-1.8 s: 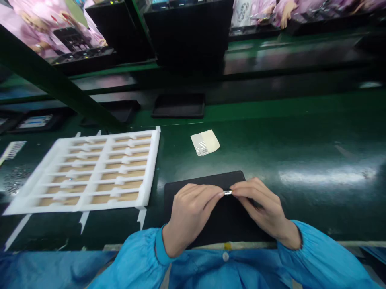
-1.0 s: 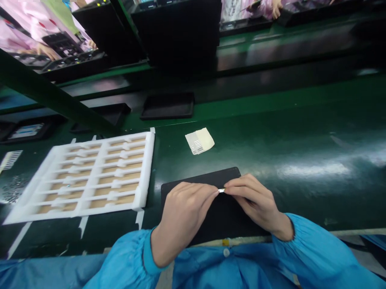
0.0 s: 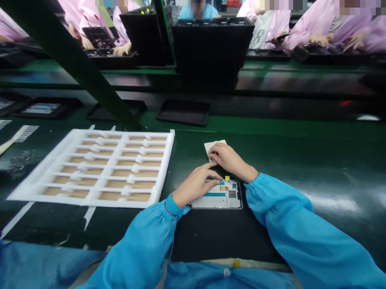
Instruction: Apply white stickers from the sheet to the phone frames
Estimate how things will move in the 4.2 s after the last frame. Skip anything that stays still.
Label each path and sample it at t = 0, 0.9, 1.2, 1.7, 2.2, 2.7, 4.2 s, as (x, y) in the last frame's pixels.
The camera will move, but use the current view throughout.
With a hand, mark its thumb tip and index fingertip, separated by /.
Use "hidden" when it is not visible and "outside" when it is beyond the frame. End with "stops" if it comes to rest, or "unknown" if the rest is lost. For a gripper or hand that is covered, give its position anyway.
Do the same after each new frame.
phone frame: (216, 195) (213, 194) (222, 201) (216, 207) (213, 209) (219, 208) (58, 182)
left hand: (220, 179)/(224, 180) (217, 180)/(222, 179) (221, 200)/(226, 197) (214, 209)/(217, 206) (213, 209)/(216, 207) (212, 208)/(217, 204) (50, 175)/(59, 164)
right hand: (212, 153)/(210, 157) (221, 142)/(224, 144) (238, 186)/(239, 183) (230, 207)/(224, 207) (225, 215)/(216, 205) (239, 218)/(228, 210) unknown

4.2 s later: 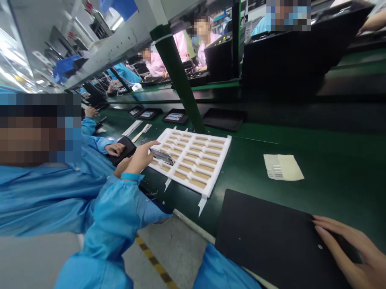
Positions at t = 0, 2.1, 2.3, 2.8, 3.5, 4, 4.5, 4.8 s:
phone frame: hidden hidden outside outside (284, 201) (276, 211) stops
black plastic tray: hidden hidden hidden hidden outside (264, 119) (259, 119) (259, 119)
left hand: (160, 151)/(163, 145) (279, 173)/(280, 171) (282, 175)/(283, 173) (356, 245)/(343, 203) (284, 188)/(282, 194) (285, 204)/(280, 202) (283, 199)/(274, 200) (283, 199)/(275, 200)

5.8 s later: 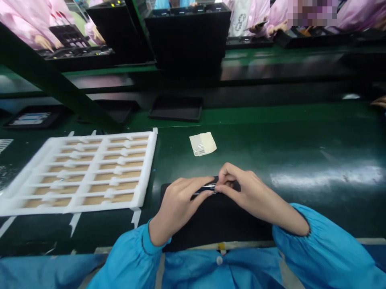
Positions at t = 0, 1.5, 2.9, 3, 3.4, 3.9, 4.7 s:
phone frame: (205, 189) (213, 191) (190, 184) (191, 184) (193, 189) (188, 197) (187, 198)
left hand: (210, 191)/(213, 183) (215, 192)/(217, 192) (198, 171)/(202, 171) (198, 171)/(202, 170) (198, 185)/(205, 182) (192, 197)/(197, 193) (192, 199)/(196, 197)
right hand: (218, 187)/(222, 187) (232, 194)/(223, 193) (194, 142)/(196, 145) (195, 136)/(198, 140) (201, 160)/(207, 156) (205, 194)/(203, 193) (213, 205)/(202, 196)

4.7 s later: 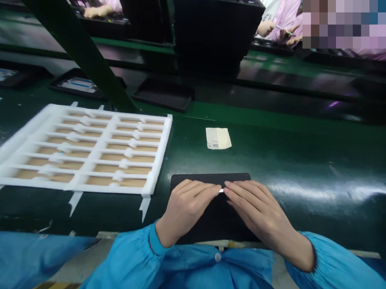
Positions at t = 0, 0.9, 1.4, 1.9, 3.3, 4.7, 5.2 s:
phone frame: (217, 191) (37, 174) (25, 179) outside hidden hidden hidden
left hand: (213, 192)/(220, 191) (15, 178)/(19, 172) (12, 172)/(15, 171) (185, 164)/(190, 158) (218, 166)/(224, 153) (219, 161)/(220, 163) (219, 162)/(221, 165)
right hand: (235, 201)/(225, 191) (257, 177)/(254, 173) (256, 177)/(251, 172) (247, 177)/(243, 172) (244, 172)/(238, 173) stops

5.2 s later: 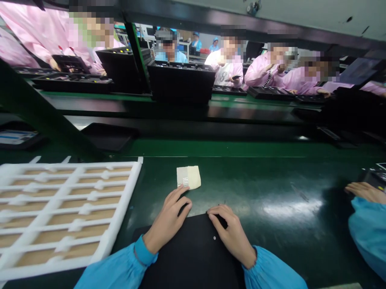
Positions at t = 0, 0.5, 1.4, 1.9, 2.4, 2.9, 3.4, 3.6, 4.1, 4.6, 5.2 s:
phone frame: hidden (301, 191) (305, 185) (238, 205) (203, 229) (179, 230) (175, 240) (175, 238) (177, 241) (178, 241) (182, 238)
black plastic tray: hidden (300, 201) (300, 201) (300, 201) (302, 205) (238, 157) (160, 141) stops
left hand: (188, 204)/(191, 206) (189, 205)/(192, 207) (192, 209)/(193, 209) (227, 236)/(209, 201) (197, 206)/(200, 212) (188, 209)/(190, 214) (192, 219)/(190, 222) (192, 216)/(190, 221) (192, 215)/(191, 219) (191, 214)/(189, 220) (193, 212)/(188, 219)
right hand: (211, 215)/(207, 217) (211, 215)/(206, 216) (306, 193)/(306, 196) (249, 221)/(242, 213) (277, 223)/(281, 208) (252, 177)/(253, 170) (196, 155)/(194, 154) (187, 179)/(186, 181) (189, 179)/(185, 182) (190, 169)/(190, 174) (185, 178)/(186, 178)

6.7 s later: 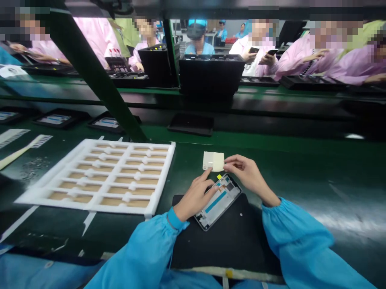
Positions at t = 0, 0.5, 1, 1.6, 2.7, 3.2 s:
phone frame: (217, 201) (224, 205) (228, 205) (224, 203) (202, 197) (202, 198)
left hand: (218, 188)/(216, 192) (228, 211)/(231, 199) (227, 206)/(233, 204) (230, 204)/(235, 203) (204, 185)/(210, 184) (203, 184)/(208, 185)
right hand: (224, 165)/(224, 163) (241, 207)/(237, 206) (246, 207)/(244, 204) (247, 206)/(243, 207) (206, 163)/(204, 166) (205, 165)/(205, 168)

